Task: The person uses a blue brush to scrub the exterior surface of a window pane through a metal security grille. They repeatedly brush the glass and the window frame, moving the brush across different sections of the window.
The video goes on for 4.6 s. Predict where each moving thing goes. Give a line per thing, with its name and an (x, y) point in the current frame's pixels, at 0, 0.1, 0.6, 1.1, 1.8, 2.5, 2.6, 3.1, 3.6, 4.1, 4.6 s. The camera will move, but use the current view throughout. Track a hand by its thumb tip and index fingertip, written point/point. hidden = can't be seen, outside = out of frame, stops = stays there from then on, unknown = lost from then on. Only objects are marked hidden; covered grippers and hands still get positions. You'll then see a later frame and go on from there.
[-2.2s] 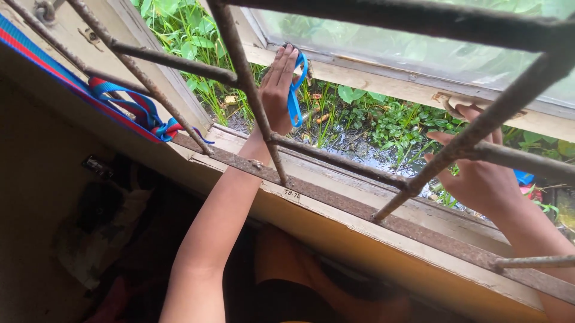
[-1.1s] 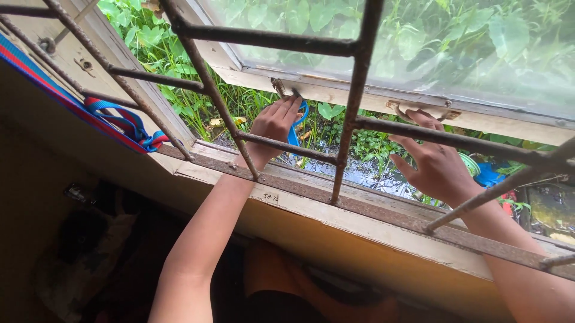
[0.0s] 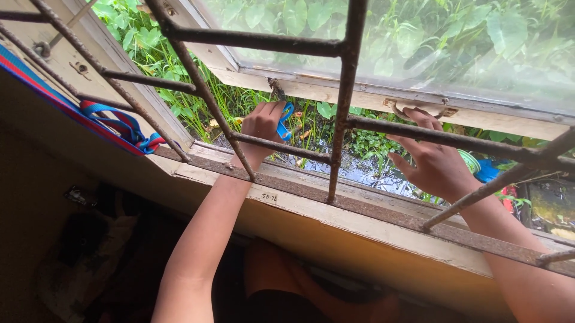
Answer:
small blue brush: (285, 117) (285, 117) (279, 110) (277, 110) (289, 118) (291, 123) (291, 122) (274, 110) (258, 101) stops
left hand: (273, 124)/(284, 103) (270, 124)/(284, 103) (275, 107)/(277, 94) (277, 101)/(275, 81) (286, 110)/(297, 89) (277, 129)/(291, 106) (278, 128)/(291, 106) (273, 99)/(279, 81) (257, 88)/(257, 73) (260, 91)/(261, 83) (262, 93)/(268, 88)

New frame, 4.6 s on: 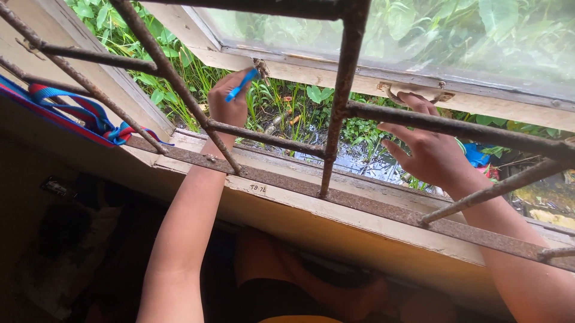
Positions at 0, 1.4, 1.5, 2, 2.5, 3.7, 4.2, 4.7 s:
small blue brush: (243, 83) (217, 76) (221, 75) (223, 78) (226, 84) (232, 87) (234, 86) (232, 93)
left hand: (248, 77)/(254, 71) (221, 66)/(213, 52) (224, 66)/(218, 53) (228, 66)/(217, 51) (230, 80)/(229, 68) (242, 72)/(243, 91) (242, 75)/(245, 87) (241, 77)/(244, 77)

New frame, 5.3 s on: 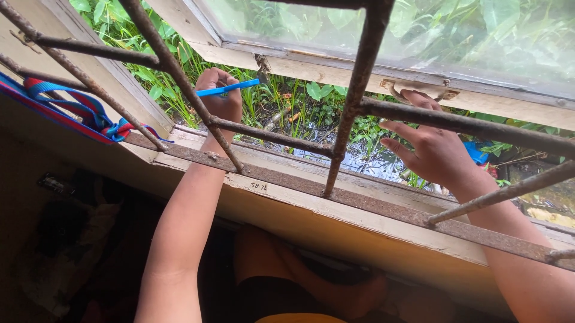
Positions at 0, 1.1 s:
small blue brush: (231, 87) (245, 90)
left hand: (229, 77)/(231, 87) (263, 77)/(260, 93)

